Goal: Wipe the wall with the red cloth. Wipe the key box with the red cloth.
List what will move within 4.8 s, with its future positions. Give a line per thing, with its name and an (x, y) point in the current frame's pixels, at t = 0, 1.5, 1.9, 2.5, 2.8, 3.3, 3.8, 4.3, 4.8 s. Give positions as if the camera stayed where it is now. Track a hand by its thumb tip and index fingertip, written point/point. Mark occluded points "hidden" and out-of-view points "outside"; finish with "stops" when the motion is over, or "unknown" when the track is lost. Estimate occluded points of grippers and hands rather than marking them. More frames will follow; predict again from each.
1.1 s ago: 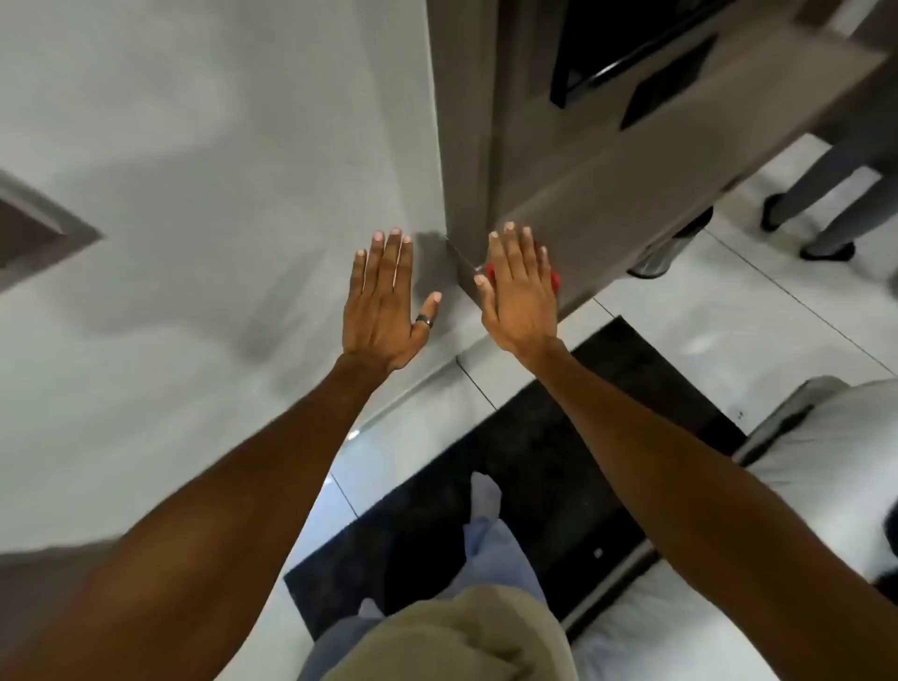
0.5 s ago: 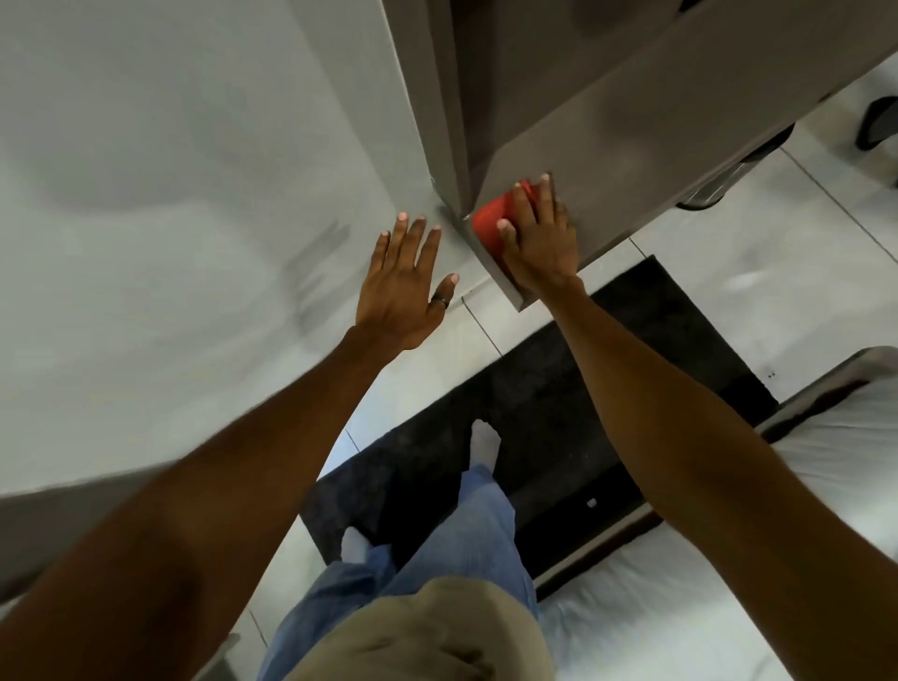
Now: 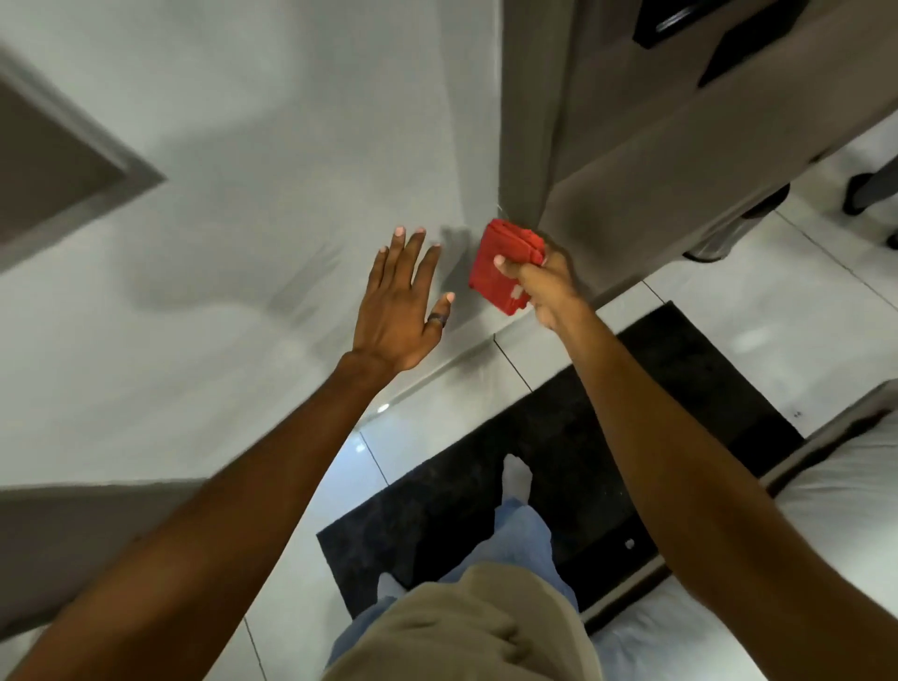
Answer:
red cloth: (505, 265) outside outside outside outside outside outside outside outside
left hand: (449, 291)/(432, 241) outside outside outside outside outside outside outside outside
right hand: (494, 268)/(503, 247) outside outside outside outside outside outside outside outside

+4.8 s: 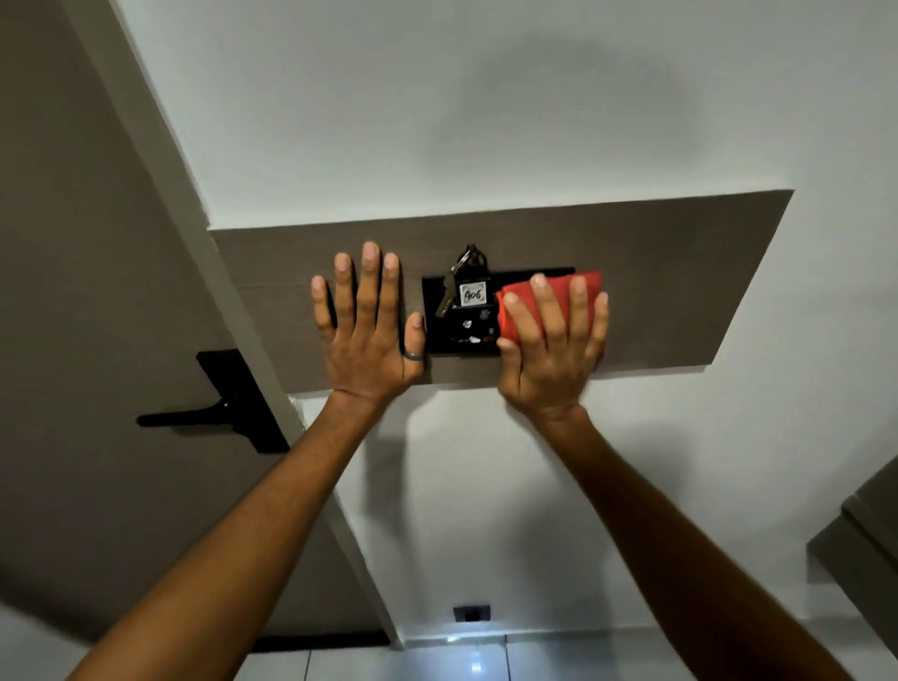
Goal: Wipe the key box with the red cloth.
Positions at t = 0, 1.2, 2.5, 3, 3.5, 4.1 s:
red cloth: (549, 309) (490, 320) (485, 326) (545, 320) (549, 298) (674, 520)
left hand: (409, 310)/(379, 254) (410, 312)/(379, 258) (406, 313)/(377, 258) (407, 308)/(377, 255) (405, 312)/(378, 258) (617, 502)/(592, 441)
right hand: (508, 326)/(517, 283) (448, 341)/(464, 298) (448, 352)/(446, 312) (516, 328)/(527, 285) (507, 309)/(518, 267) (716, 492)/(672, 487)

